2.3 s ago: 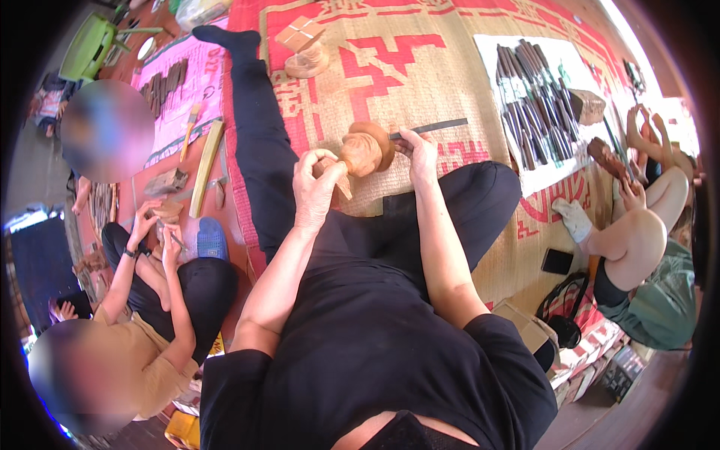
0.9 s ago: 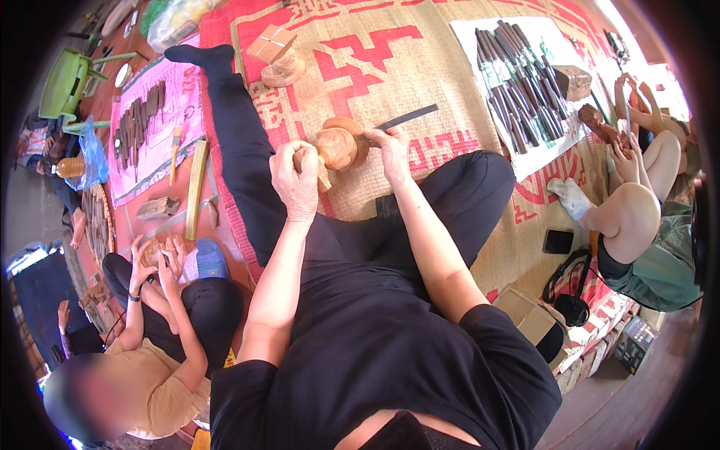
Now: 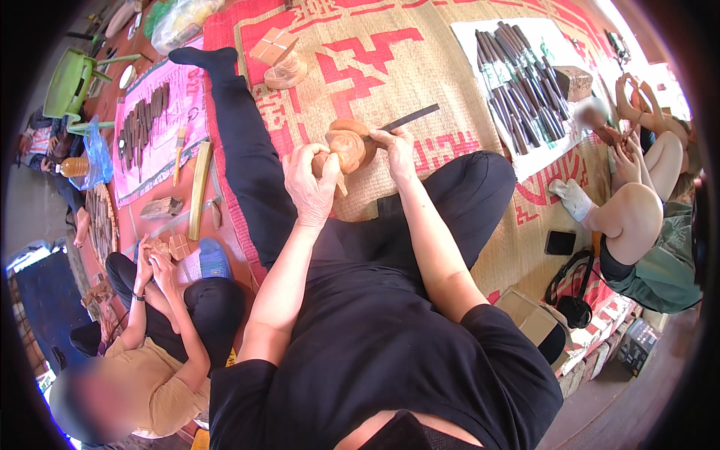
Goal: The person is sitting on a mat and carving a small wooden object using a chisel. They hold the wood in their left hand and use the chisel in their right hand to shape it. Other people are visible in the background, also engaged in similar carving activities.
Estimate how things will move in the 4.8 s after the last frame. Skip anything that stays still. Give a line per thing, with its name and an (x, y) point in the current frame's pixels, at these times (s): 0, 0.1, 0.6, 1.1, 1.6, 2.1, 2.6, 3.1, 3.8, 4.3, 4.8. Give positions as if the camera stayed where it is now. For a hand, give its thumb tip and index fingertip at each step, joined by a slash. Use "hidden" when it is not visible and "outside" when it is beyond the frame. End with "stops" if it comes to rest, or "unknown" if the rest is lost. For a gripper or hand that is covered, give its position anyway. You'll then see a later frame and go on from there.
carved wooden figurine: (343, 151) (346, 150) (350, 153) (353, 153) (348, 154) (349, 154) (353, 154) (359, 155) (359, 153) (363, 157) (364, 157)
flat dark steel chisel: (403, 120) (411, 122) (423, 119) (415, 116) (404, 119) (416, 120) (422, 119) (408, 117) (426, 121) (417, 114) (408, 113)
left hand: (332, 158)/(325, 152) (333, 159)/(326, 153) (341, 164)/(333, 159) (345, 168)/(337, 162) (337, 167)/(329, 161) (337, 168)/(329, 161) (343, 168)/(335, 161) (351, 170)/(343, 163) (351, 169)/(345, 161) (357, 179)/(350, 170) (360, 182)/(353, 172)
right hand: (375, 131)/(375, 128) (385, 127)/(385, 125) (391, 122)/(392, 121) (387, 125)/(388, 124) (381, 129)/(379, 128) (390, 125)/(390, 125) (390, 124)/(390, 123) (379, 130)/(380, 131) (394, 127)/(395, 125) (389, 127)/(389, 125) (385, 129)/(384, 128)

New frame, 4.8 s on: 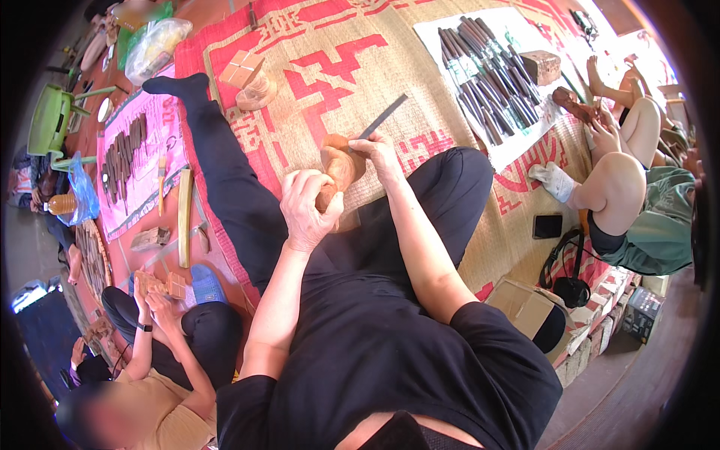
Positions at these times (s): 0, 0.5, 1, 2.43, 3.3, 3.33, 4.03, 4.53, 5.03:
carved wooden figurine: (339, 169) (343, 169) (341, 171) (321, 170) (297, 202) (297, 203) (298, 208) (291, 195) (287, 199)
flat dark steel chisel: (379, 119) (388, 115) (376, 116) (398, 126) (376, 160) (375, 160) (394, 154) (408, 144) (363, 151)
left hand: (338, 194)/(330, 184) (341, 194)/(332, 185) (334, 194)/(327, 185) (306, 182)/(283, 160) (270, 233)/(242, 204) (274, 238)/(242, 206) (268, 281)/(221, 234) (223, 241)/(215, 207) (225, 246)/(211, 214)
right hand: (358, 138)/(358, 137) (360, 138)/(360, 135) (350, 146)/(348, 139) (371, 132)/(372, 132) (336, 167)/(336, 163) (336, 167)/(335, 163) (343, 158)/(344, 153) (382, 170)/(368, 167) (348, 185)/(349, 171)

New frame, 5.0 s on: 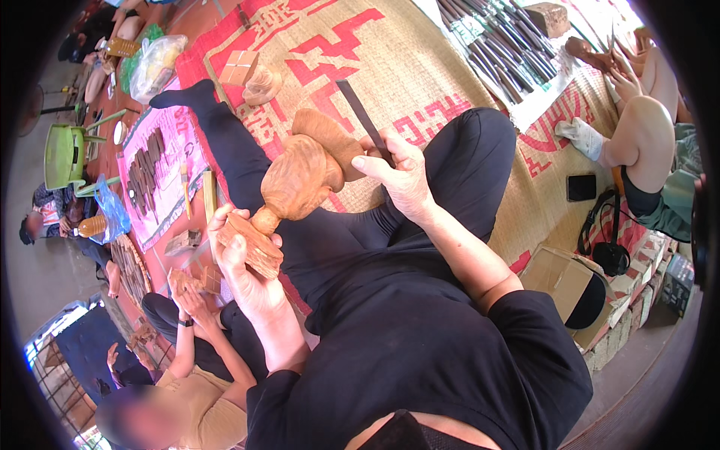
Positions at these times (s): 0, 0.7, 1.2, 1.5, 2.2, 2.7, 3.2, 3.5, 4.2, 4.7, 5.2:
carved wooden figurine: (295, 183) (296, 179) (313, 179) (323, 179) (344, 184) (352, 186) (356, 188) (358, 188) (360, 186) (347, 166) (336, 149)
flat dark steel chisel: (367, 124) (372, 118) (373, 107) (375, 107) (385, 106) (390, 106) (417, 111) (415, 113) (422, 115) (391, 110) (404, 80)
left hand: (237, 238)/(224, 209) (227, 226)/(230, 198) (277, 240)/(242, 203) (319, 254)/(259, 215) (358, 261)/(339, 235) (366, 268)/(367, 240) (375, 263)/(391, 247) (388, 264)/(397, 243) (389, 257)/(402, 239) (343, 198)/(328, 158) (337, 168)/(324, 141)
right hand: (356, 160)/(357, 146) (359, 163)/(362, 147) (364, 145)/(368, 140) (369, 140)/(370, 133) (378, 131)/(392, 144) (383, 127)/(389, 139) (400, 130)/(405, 141) (399, 131)/(399, 142) (400, 130)/(405, 143) (376, 124)/(382, 131) (396, 81)/(382, 85)

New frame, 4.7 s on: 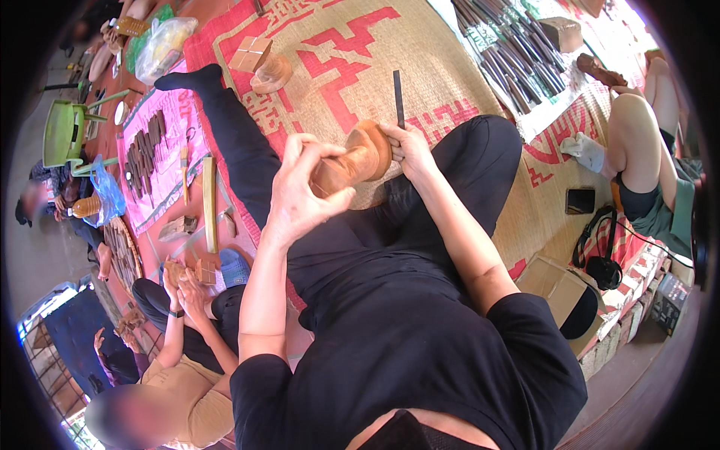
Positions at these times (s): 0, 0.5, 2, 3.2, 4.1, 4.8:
carved wooden figurine: (353, 163) (343, 145) (334, 151) (332, 153) (342, 155) (346, 154)
flat dark steel chisel: (399, 110) (414, 81) (386, 102) (386, 104) (402, 97) (387, 101)
left hand: (349, 194)/(337, 154) (343, 165)/(332, 136) (327, 171)/(304, 151) (323, 178)/(301, 156) (338, 179)/(321, 156) (346, 181)/(330, 158)
right hand: (384, 123)/(389, 130) (406, 82)/(392, 84) (359, 124)/(364, 122) (360, 123)/(359, 124) (374, 112)/(375, 110) (365, 120)/(366, 117)

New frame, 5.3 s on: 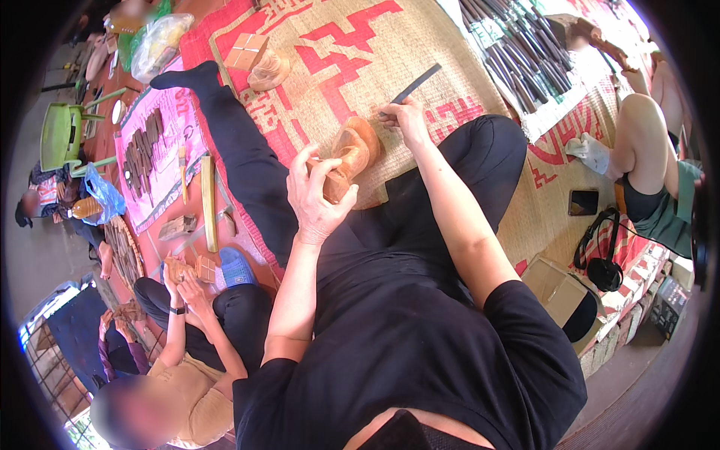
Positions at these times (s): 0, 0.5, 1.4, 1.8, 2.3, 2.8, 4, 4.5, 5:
flat dark steel chisel: (408, 90) (400, 88) (385, 97) (378, 100) (396, 94) (403, 90) (385, 100) (400, 95) (405, 93)
left hand: (349, 187)/(336, 163) (354, 191)/(343, 168) (362, 196)/(354, 172) (360, 196)/(354, 174) (358, 191)/(348, 167) (353, 189)/(343, 163) (332, 174)/(317, 150) (331, 172)/(314, 148) (331, 167)/(312, 144)
right hand: (380, 107)/(381, 105) (374, 109)/(374, 107) (366, 119)/(365, 117) (362, 131)/(355, 128) (369, 119)/(369, 116) (373, 115)/(376, 112) (361, 123)/(363, 121) (372, 114)/(372, 112) (374, 115)/(375, 113)

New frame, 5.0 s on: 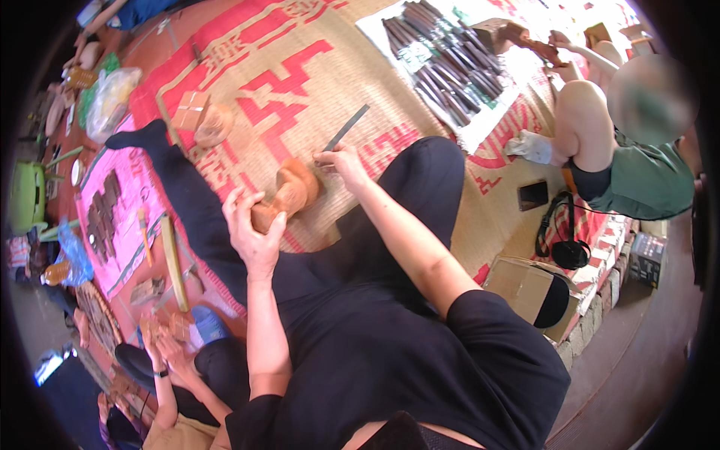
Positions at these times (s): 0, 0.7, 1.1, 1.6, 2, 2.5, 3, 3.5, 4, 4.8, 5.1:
flat dark steel chisel: (342, 132) (343, 132) (343, 132) (339, 135) (338, 132) (330, 142) (334, 152) (343, 140) (334, 142) (331, 142) (341, 134)
right hand: (316, 158)/(317, 155) (318, 155)/(319, 152) (316, 157)/(317, 154) (313, 160)/(315, 158) (312, 158)/(313, 157) (309, 168)/(310, 164) (311, 169)/(314, 170) (319, 154)/(319, 154) (313, 156)/(313, 155) (310, 159)/(309, 157) (318, 149)/(317, 148)

